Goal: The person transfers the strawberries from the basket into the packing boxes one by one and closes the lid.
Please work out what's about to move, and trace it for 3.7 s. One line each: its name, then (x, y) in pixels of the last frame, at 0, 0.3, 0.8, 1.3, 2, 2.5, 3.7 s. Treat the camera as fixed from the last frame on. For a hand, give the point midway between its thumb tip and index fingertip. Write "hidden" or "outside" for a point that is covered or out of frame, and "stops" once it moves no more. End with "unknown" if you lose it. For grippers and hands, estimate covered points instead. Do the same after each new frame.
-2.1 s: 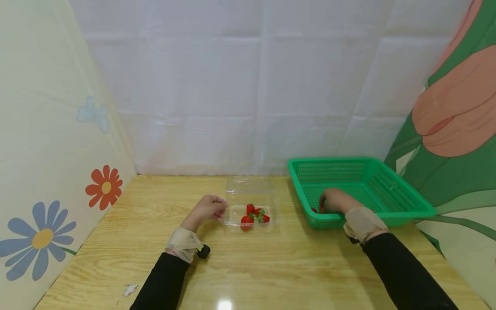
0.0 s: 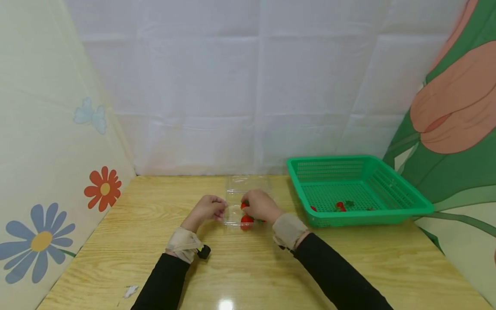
red strawberry: (244, 206) (242, 209) (240, 210) hidden hidden hidden (241, 216)
right hand: (252, 208) (251, 212) (253, 216) (253, 216) (253, 216) (253, 216) (303, 178)

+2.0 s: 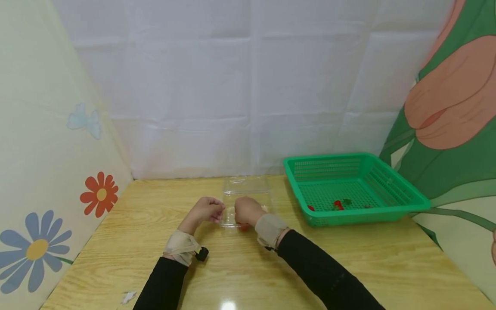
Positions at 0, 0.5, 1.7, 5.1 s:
right hand: (251, 217) (251, 217) (300, 178) (346, 206)

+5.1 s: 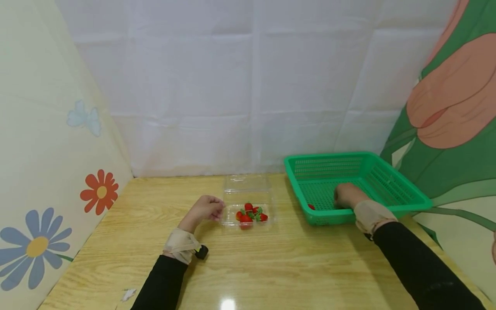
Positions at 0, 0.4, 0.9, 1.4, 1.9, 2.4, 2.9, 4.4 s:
red strawberry: hidden (336, 189) (315, 171) (268, 183) (242, 198) (240, 203) (239, 206) (238, 209)
right hand: (347, 205) (344, 191) (321, 175) (276, 188) (251, 205) (250, 208) (251, 211) (273, 183)

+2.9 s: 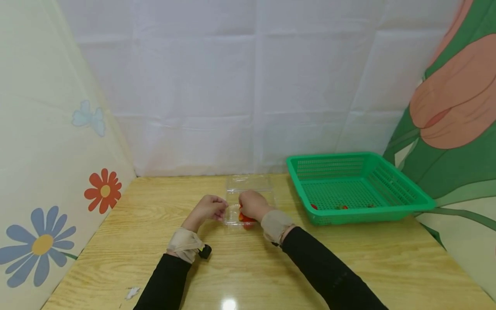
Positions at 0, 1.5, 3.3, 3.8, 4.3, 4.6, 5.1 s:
red strawberry: hidden hidden hidden hidden hidden (328, 200) (306, 181)
right hand: (253, 211) (276, 183) unknown

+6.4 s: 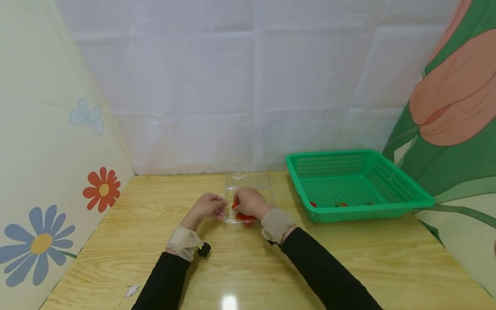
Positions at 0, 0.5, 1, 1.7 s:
right hand: (245, 209) (247, 213) (247, 213) (260, 187)

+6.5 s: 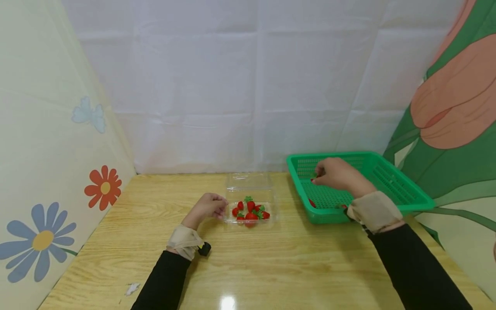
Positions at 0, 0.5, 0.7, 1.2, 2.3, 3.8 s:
red strawberry: (315, 179) (270, 180) (257, 189) (245, 204) (243, 209) (242, 208)
right hand: (324, 183) (281, 188) (268, 196) (257, 209) (258, 211) (306, 176)

